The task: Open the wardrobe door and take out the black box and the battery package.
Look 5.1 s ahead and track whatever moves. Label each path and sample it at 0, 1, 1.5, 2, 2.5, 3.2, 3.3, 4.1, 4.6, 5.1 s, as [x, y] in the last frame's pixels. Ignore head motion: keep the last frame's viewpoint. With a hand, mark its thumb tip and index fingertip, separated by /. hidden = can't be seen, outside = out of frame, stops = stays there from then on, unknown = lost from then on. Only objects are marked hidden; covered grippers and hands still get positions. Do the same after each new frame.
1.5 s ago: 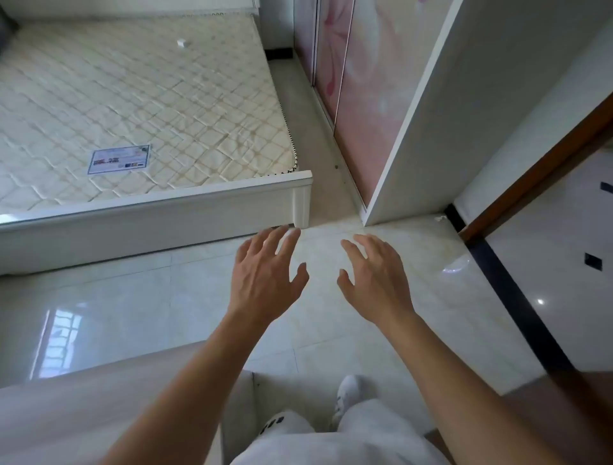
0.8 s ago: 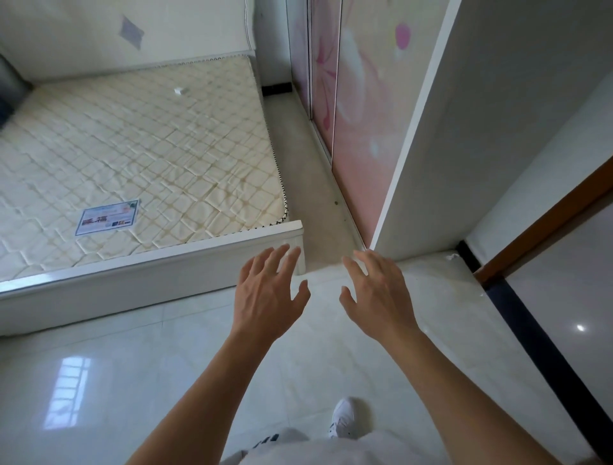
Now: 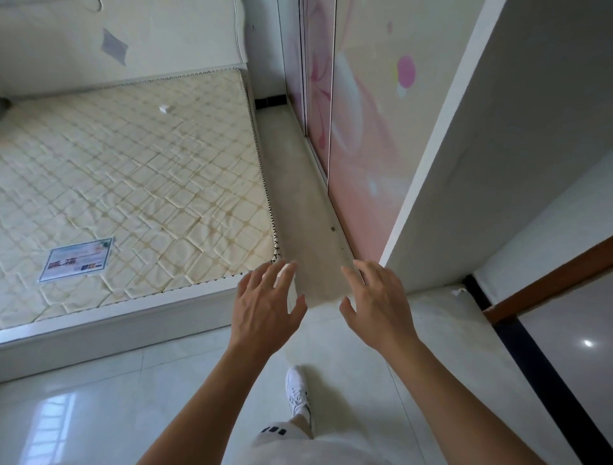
pink floral sliding wardrobe door: [388, 110] [388, 110] [388, 110] [388, 110] [481, 55] [468, 42] [454, 30] outside outside outside
left hand: [302, 296]/[290, 267] [286, 159]/[282, 147] [321, 108]/[317, 92] [366, 38]/[366, 8] [396, 6]/outside outside outside [407, 13]/outside [392, 2]/outside outside
right hand: [348, 301]/[351, 274] [326, 171]/[331, 158] [349, 92]/[351, 83] [364, 4]/outside outside outside outside outside outside outside

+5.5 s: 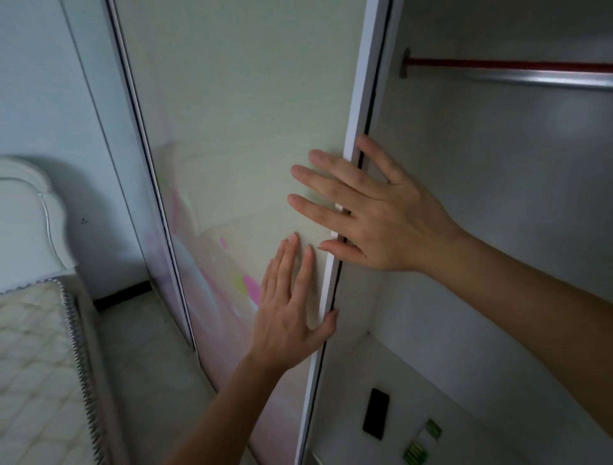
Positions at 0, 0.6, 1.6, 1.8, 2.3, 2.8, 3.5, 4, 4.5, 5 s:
pink floral sliding wardrobe door: [254, 192] [227, 178] [220, 204] [220, 204] [220, 204] [220, 204] [220, 204] [220, 204] hidden hidden
left hand: [337, 303]/[306, 246] [306, 263]/[272, 218] [296, 341]/[280, 293] [319, 402]/[308, 355] outside/[408, 419] outside/[478, 441] [389, 423]/[392, 396] [391, 427]/[391, 406] [375, 426]/[373, 409] [389, 423]/[374, 400]
right hand: [320, 228]/[300, 177] [277, 207]/[254, 166] [307, 310]/[297, 274] [336, 393]/[333, 354] outside/[433, 442] outside outside/[452, 453] outside/[439, 451] outside/[430, 457] [423, 454]/[434, 461]

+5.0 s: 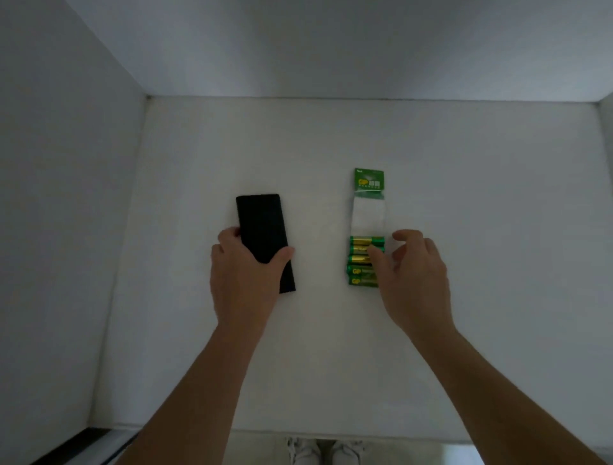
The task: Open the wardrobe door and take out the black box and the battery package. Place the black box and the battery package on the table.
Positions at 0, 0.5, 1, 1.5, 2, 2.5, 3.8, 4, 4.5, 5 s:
black box sleeve: [265, 243] [307, 249] [309, 251] [311, 262] [350, 303] hidden hidden hidden hidden hidden
green battery package: [367, 228] [358, 231] [346, 235] [364, 240] [522, 282] hidden hidden hidden hidden hidden
left hand: [290, 247]/[239, 229] [321, 250]/[302, 241] [325, 251]/[307, 242] [320, 258]/[312, 248] [358, 295]/[353, 278] unknown
right hand: [374, 249]/[393, 237] [362, 240]/[379, 245] [340, 242]/[349, 251] [361, 236]/[359, 256] [488, 274]/[483, 307] unknown

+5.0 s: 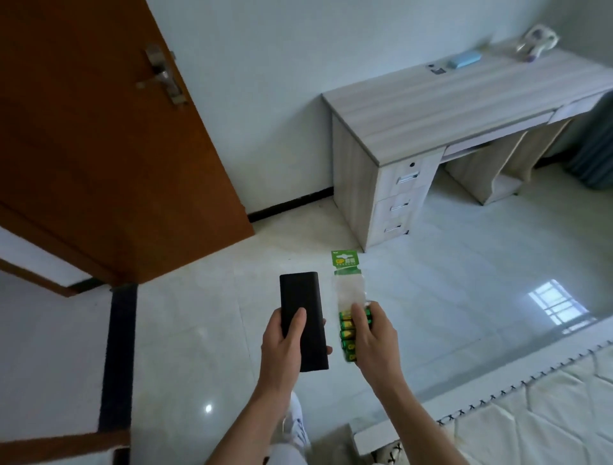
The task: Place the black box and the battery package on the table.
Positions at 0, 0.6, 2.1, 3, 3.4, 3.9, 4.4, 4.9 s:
black box sleeve: [305, 321] [327, 209] [531, 132] [555, 62] [563, 51] [549, 41] [503, 55] [483, 72]
green battery package: [351, 305] [348, 182] [608, 82] outside outside outside outside [522, 22]
left hand: [305, 311]/[307, 307] [331, 201]/[335, 204] [539, 123]/[535, 130] [559, 56]/[559, 61] [566, 45]/[563, 52] [549, 36]/[547, 42] [500, 52]/[501, 56] [482, 68]/[482, 73]
right hand: [356, 307]/[351, 321] [366, 225]/[359, 236] [574, 141]/[561, 150] [586, 63]/[581, 69] [600, 45]/[594, 54] [579, 29]/[580, 34] [523, 40]/[525, 49] [506, 63]/[508, 70]

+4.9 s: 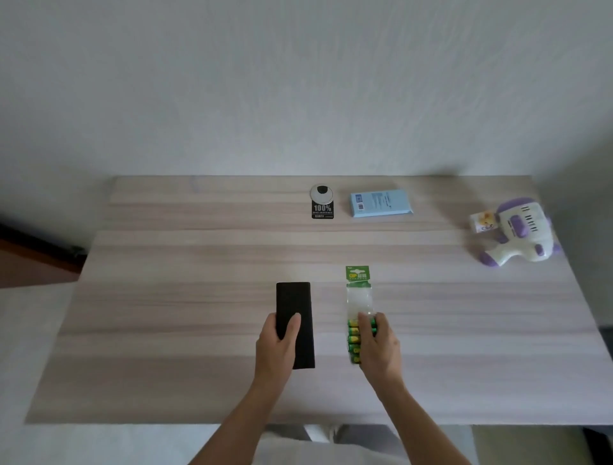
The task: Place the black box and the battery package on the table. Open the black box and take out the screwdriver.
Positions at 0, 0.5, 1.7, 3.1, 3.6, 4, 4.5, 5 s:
black box sleeve: [295, 325] [294, 332] [334, 315] [363, 328] [363, 330] [370, 343] [380, 359] [375, 332]
green battery package: [360, 314] [357, 312] [349, 308] stops
black screwdriver bit tray: hidden hidden hidden [360, 262] [354, 255] [349, 261] [344, 272] [314, 276]
left hand: [296, 316]/[296, 322] [294, 324]/[294, 332] [334, 305]/[334, 307] [356, 303]/[366, 306] [354, 289]/[364, 296] [348, 285]/[364, 291] [356, 312]/[362, 294] [334, 290]/[338, 284]
right hand: [364, 315]/[362, 330] [359, 321]/[363, 330] [382, 314]/[383, 306] [365, 284]/[359, 290] [363, 282]/[359, 295] [363, 289]/[357, 293] [365, 309]/[359, 281] [373, 329]/[378, 329]

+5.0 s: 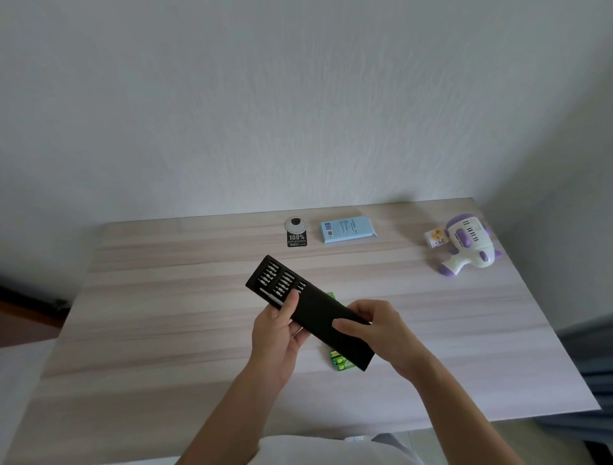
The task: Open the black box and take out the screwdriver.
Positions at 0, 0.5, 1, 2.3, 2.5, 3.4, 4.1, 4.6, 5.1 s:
black box sleeve: [333, 326] [330, 340] [344, 345] [270, 345] [274, 342] stops
black screwdriver bit tray: [281, 285] [273, 297] [243, 300] [211, 350] [218, 346] [358, 306] [363, 303] [357, 295] [352, 292]
left hand: [298, 295]/[302, 291] [290, 307]/[294, 303] [250, 301]/[253, 298] [211, 354]/[209, 349] [215, 348]/[215, 341] [349, 303]/[353, 296] [357, 303]/[359, 294] [347, 298]/[352, 288] [335, 283]/[360, 288]
right hand: [333, 326]/[338, 326] [332, 337]/[336, 339] [349, 345]/[351, 347] [271, 350]/[288, 347] [284, 345]/[292, 347] [362, 289]/[348, 273] [363, 290]/[351, 283] [368, 286]/[361, 294] [344, 299]/[357, 293]

